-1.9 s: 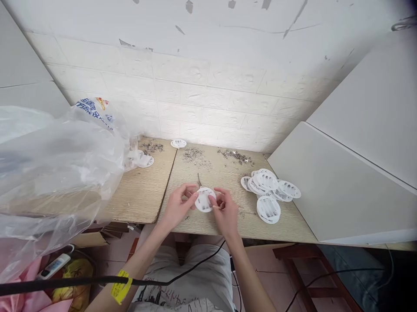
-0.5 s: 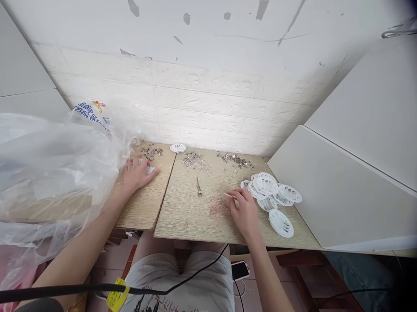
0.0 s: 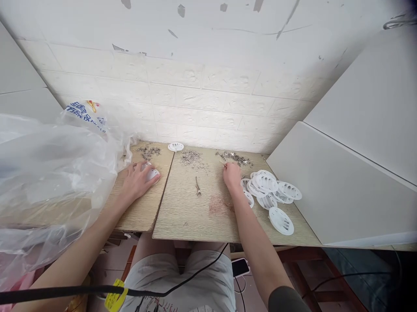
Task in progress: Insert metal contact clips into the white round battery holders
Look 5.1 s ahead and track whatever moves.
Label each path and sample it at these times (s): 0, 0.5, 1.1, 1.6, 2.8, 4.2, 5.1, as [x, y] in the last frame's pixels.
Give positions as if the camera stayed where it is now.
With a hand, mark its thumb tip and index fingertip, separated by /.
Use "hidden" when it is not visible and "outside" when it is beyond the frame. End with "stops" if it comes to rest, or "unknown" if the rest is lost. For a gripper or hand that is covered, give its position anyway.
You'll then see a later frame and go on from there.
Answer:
white round battery holder: hidden [175, 177] [185, 185] [187, 185] [201, 187] stops
white round battery holder: [152, 175] [173, 191] [183, 195] [184, 196] [184, 201] stops
left hand: [158, 175]/[155, 170] [180, 195]/[181, 185] [189, 202]/[193, 191] [189, 204]/[194, 193] [161, 163]/[141, 149] [147, 149]/[144, 145] [166, 155]/[165, 152]
right hand: [227, 168]/[223, 168] [214, 168]/[213, 169] [207, 173]/[203, 174] stops

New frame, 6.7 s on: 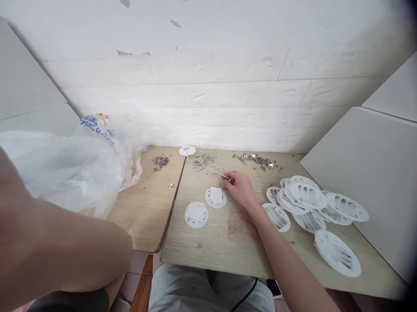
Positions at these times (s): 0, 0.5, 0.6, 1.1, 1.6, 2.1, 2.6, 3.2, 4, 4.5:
white round battery holder: [216, 198] [216, 198] [216, 198] [216, 198] [216, 190] [208, 170] [211, 173] [204, 173] [207, 181] [206, 181]
thin wooden stick: [225, 177] [222, 175] [224, 176] [223, 172] [227, 172] [233, 169] [228, 172] [227, 174] [224, 179] [223, 181]
right hand: [227, 179]/[221, 178] [224, 179]/[219, 178] [224, 179]/[219, 177] [226, 176]/[219, 174] [227, 173]/[222, 170] [224, 170]/[223, 168] [220, 174]/[219, 174] [218, 176]/[218, 176] [217, 180]/[217, 181] [215, 181]/[213, 183]

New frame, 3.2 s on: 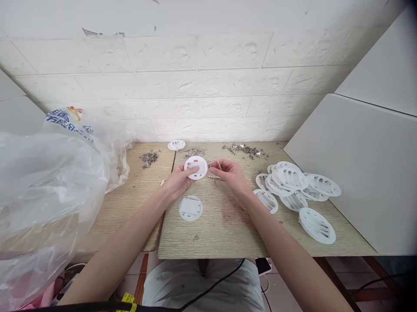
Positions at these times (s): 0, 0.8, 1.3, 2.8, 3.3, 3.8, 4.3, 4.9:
white round battery holder: [195, 167] [199, 174] [198, 175] [198, 172] [202, 175] [203, 178] [202, 179] [201, 181]
thin wooden stick: [219, 166] [216, 171] [215, 173] [213, 167] [222, 168] [217, 174] [216, 172] [219, 163]
left hand: [200, 166]/[202, 163] [205, 176]/[203, 174] [205, 174]/[203, 174] [204, 173]/[200, 172] [207, 173]/[208, 164] [210, 172]/[210, 171] [208, 170]/[209, 173] [205, 173]/[206, 174]
right hand: [209, 169]/[210, 168] [209, 172]/[209, 174] [207, 174]/[205, 176] [212, 166]/[212, 167] [211, 166]/[211, 165] [209, 170]/[204, 171] [207, 172]/[207, 173] [203, 173]/[207, 173]

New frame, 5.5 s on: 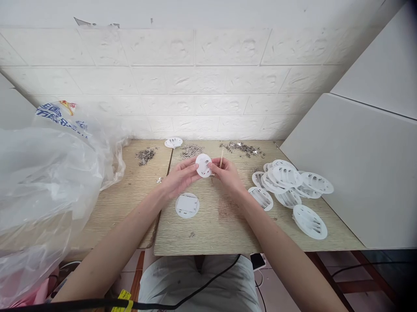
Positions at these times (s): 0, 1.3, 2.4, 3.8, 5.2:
white round battery holder: [204, 166] [203, 166] [203, 166] [208, 183] [204, 190]
thin wooden stick: [222, 158] [223, 161] [221, 160] [217, 173] [211, 171]
left hand: [201, 164]/[206, 157] [198, 163]/[202, 159] [202, 168]/[204, 158] [207, 180]/[204, 181] [203, 174]/[198, 181]
right hand: [207, 163]/[209, 163] [212, 160]/[209, 165] [217, 156]/[211, 158] [215, 178]/[211, 179] [209, 163]/[207, 166]

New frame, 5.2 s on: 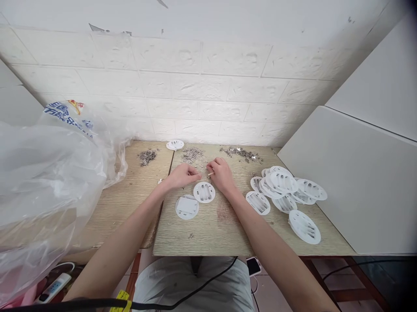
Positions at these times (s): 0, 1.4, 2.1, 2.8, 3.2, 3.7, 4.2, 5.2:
white round battery holder: [204, 192] [206, 175] [206, 174] [206, 171] [206, 171] [208, 170] [204, 168] [200, 168]
left hand: [203, 177]/[199, 183] [206, 165]/[209, 166] [208, 169]/[210, 164] [204, 164]/[212, 168] [206, 166]/[214, 166] [208, 167]/[215, 163] [204, 164]/[210, 165] [200, 159]/[202, 168]
right hand: [210, 166]/[207, 169] [208, 166]/[209, 169] [210, 167]/[213, 172] [210, 168]/[211, 177] [210, 166]/[211, 169] [211, 163]/[212, 168] [213, 166]/[208, 167] [213, 170]/[207, 170]

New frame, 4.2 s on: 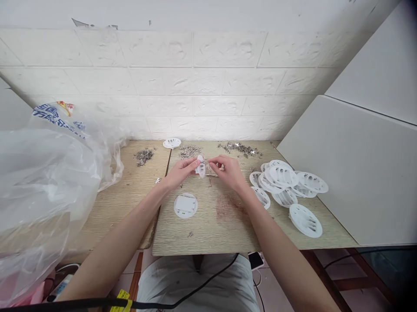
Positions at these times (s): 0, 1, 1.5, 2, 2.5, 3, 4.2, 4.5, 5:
thin wooden stick: [210, 164] [210, 166] [211, 168] [211, 168] [211, 170] [211, 166] [211, 172] [212, 170] [212, 164]
left hand: [201, 161]/[207, 162] [197, 156]/[200, 165] [196, 155]/[200, 164] [197, 156]/[201, 165] [200, 159]/[203, 169] [195, 153]/[200, 161] [201, 160]/[205, 171] [202, 161]/[206, 167] [198, 165]/[196, 159]

